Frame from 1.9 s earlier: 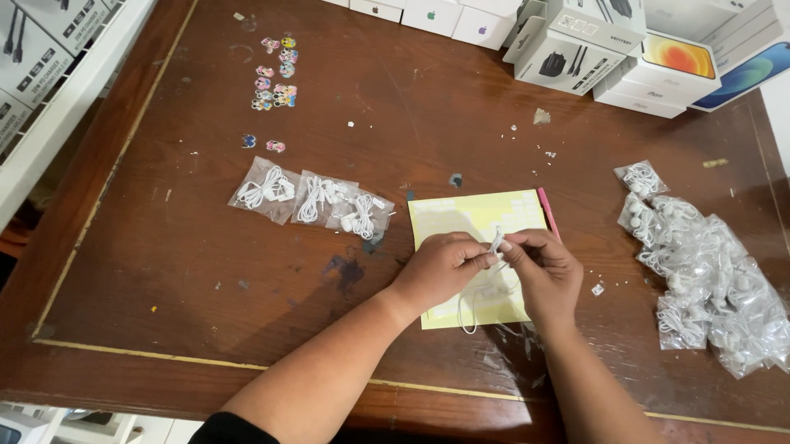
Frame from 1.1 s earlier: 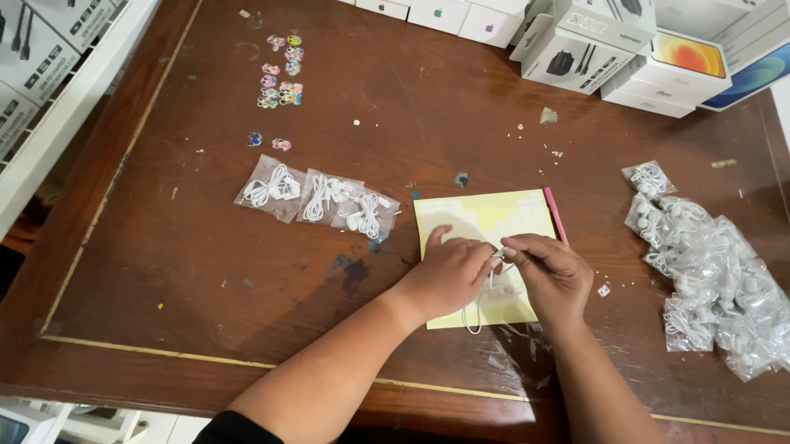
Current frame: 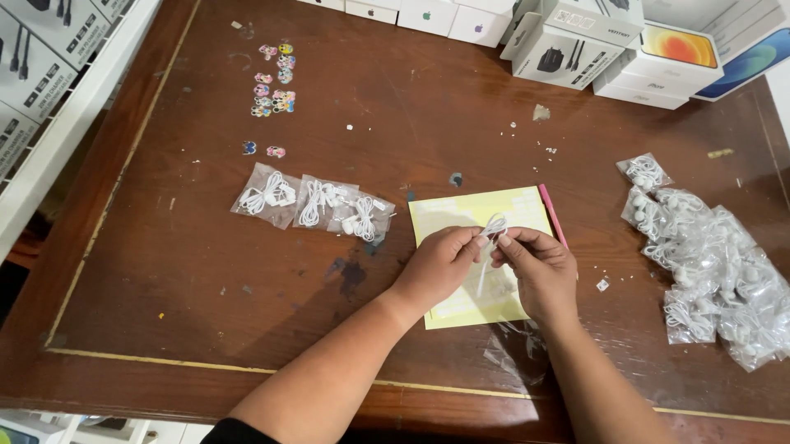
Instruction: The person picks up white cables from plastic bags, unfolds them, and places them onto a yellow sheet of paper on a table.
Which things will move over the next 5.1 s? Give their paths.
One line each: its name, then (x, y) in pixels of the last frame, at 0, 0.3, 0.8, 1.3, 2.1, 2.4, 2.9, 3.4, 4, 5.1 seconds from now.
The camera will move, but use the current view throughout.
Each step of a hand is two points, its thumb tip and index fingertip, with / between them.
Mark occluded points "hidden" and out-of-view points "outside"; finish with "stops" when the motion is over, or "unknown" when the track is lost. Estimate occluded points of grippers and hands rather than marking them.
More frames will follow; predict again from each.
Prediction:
white wired earphones: (491, 232) (491, 238) (491, 239) (495, 239) (501, 257) (470, 221) (426, 197) (453, 204) (486, 241) (439, 207)
left hand: (483, 238)/(484, 247) (485, 246)/(484, 246) (490, 248)/(485, 255) (486, 246)/(484, 247) (492, 268)/(485, 274) (474, 226)/(478, 246) (425, 194)/(438, 206) (450, 206)/(460, 212) (482, 251)/(473, 259) (438, 208)/(449, 224)
right hand: (500, 239)/(501, 235) (500, 238)/(504, 236) (497, 241)/(502, 239) (508, 241)/(508, 240) (507, 246)/(511, 239) (460, 292)/(474, 225) (493, 241)/(485, 243) (494, 230)/(483, 222) (484, 249)/(495, 242) (522, 284)/(522, 279)

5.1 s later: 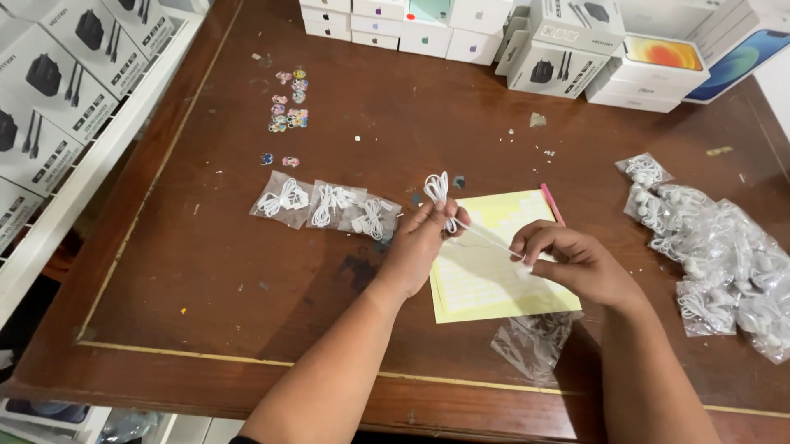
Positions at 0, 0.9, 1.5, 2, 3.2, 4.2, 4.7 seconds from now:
white wired earphones: (441, 200) (450, 202) (498, 243) (505, 249) (473, 221) (466, 217) (490, 235)
left hand: (440, 200)/(451, 215) (451, 212)/(460, 229) (504, 250)/(488, 266) (500, 266)/(484, 276) (469, 230)/(464, 252) (466, 224)/(462, 245) (491, 247)/(478, 252)
right hand: (525, 270)/(525, 264) (487, 264)/(487, 258) (503, 244)/(512, 234) (508, 253)/(505, 233) (588, 219)/(584, 218) (482, 256)/(478, 244) (493, 242)/(518, 225)

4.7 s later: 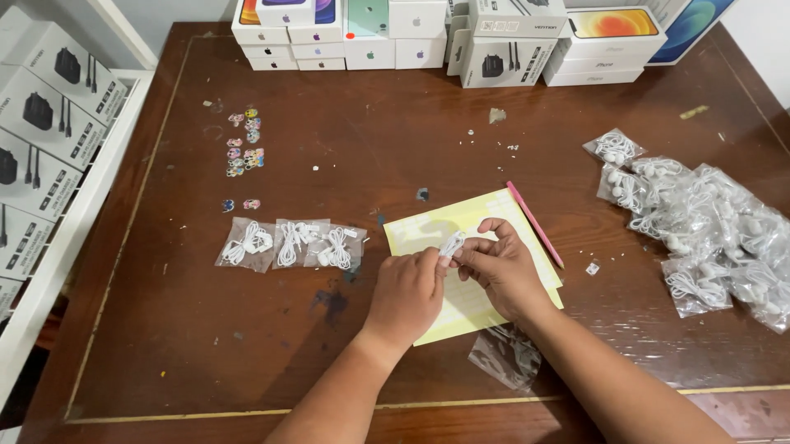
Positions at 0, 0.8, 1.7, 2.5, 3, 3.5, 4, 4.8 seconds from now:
white wired earphones: (451, 248) (441, 245) (447, 250) (464, 266) (468, 264) (465, 262) (467, 260) (473, 265)
left hand: (449, 263)/(439, 267) (435, 251)/(436, 278) (445, 254)/(442, 280) (457, 272)/(454, 299) (461, 270)/(451, 299) (453, 278)/(456, 286) (452, 277)/(459, 290) (462, 281)/(463, 297)
right hand: (456, 253)/(480, 231) (462, 263)/(473, 227) (450, 275)/(469, 228) (478, 290)/(466, 232) (466, 286)/(466, 227) (462, 277)/(466, 232) (462, 278)/(470, 231) (476, 282)/(466, 227)

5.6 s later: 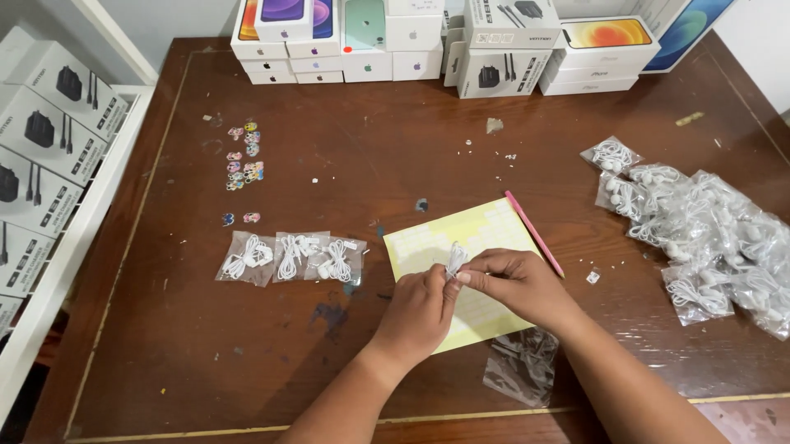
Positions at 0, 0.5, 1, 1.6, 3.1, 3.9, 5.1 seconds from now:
white wired earphones: (454, 264) (458, 274) (446, 265) (452, 280) (460, 275) (456, 267) (461, 272)
left hand: (460, 284)/(448, 289) (450, 298)/(445, 301) (440, 286)/(435, 299) (449, 288)/(444, 305) (450, 275)/(460, 289) (449, 268)/(465, 275) (463, 280)/(447, 243)
right hand: (459, 276)/(454, 276) (457, 290)/(454, 283) (452, 279)/(454, 272) (465, 294)/(462, 291) (471, 277)/(471, 272) (478, 257)/(485, 247) (474, 272)/(473, 267)

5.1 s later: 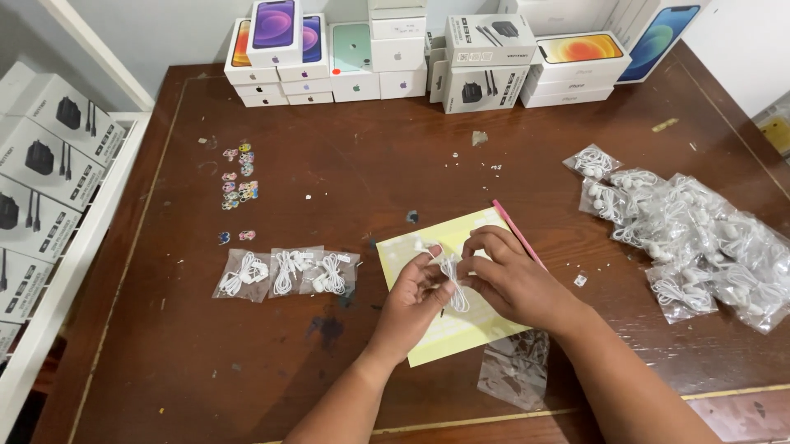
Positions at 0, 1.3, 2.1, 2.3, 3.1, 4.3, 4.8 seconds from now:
white wired earphones: (452, 279) hidden (470, 291) (470, 291) (470, 291) (501, 246) (487, 256)
small clear plastic bag: (513, 370) (485, 313) (478, 299) (456, 295) (450, 269) (465, 295) (465, 303)
left hand: (453, 286)/(438, 251) (467, 300)/(453, 256) (435, 270)/(432, 250) (468, 307)/(431, 240) (440, 288)/(415, 242) (457, 294)/(446, 264) (471, 308)/(463, 280)
right hand: (463, 278)/(462, 273) (466, 292)/(463, 267) (479, 266)/(482, 259) (464, 287)/(453, 279) (488, 245)/(498, 213) (505, 255)/(518, 221) (493, 262)/(501, 240)

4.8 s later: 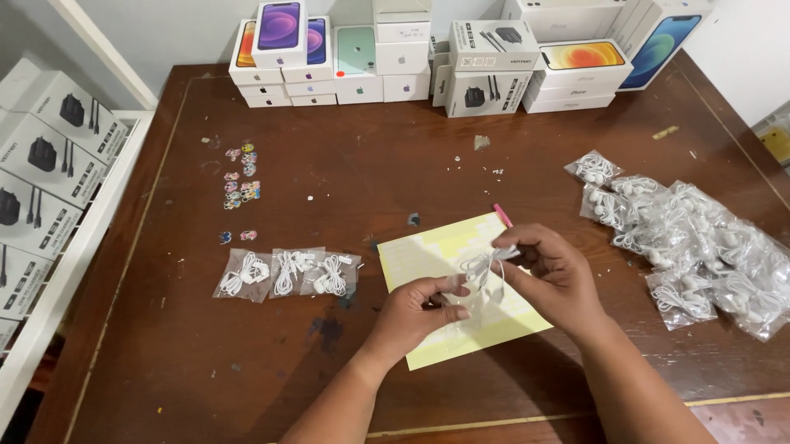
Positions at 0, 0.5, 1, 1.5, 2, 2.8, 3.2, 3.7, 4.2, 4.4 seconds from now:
white wired earphones: (490, 259) (493, 254) (481, 277) (463, 288) (444, 300) (444, 295) (452, 292) (444, 291) (454, 292) (455, 289)
small clear plastic bag: (467, 306) (468, 306) (467, 311) (458, 310) (450, 304) (445, 295) (451, 290) (444, 285) (452, 283) (453, 281)
left hand: (473, 310)/(465, 282) (474, 315)/(464, 277) (465, 300)/(463, 268) (454, 290)/(460, 264) (433, 270)/(444, 250) (423, 270)/(442, 247) (443, 280)/(427, 240) (443, 274)/(435, 264) (445, 279)/(436, 265) (439, 283)/(433, 258)
right hand: (496, 265)/(504, 243) (495, 251)/(505, 238) (490, 279)/(492, 257) (483, 277)/(483, 263) (452, 312)/(454, 270) (459, 277)/(461, 264) (463, 276)/(468, 264) (463, 277)/(461, 258) (468, 270)/(471, 261) (472, 263)/(474, 251)

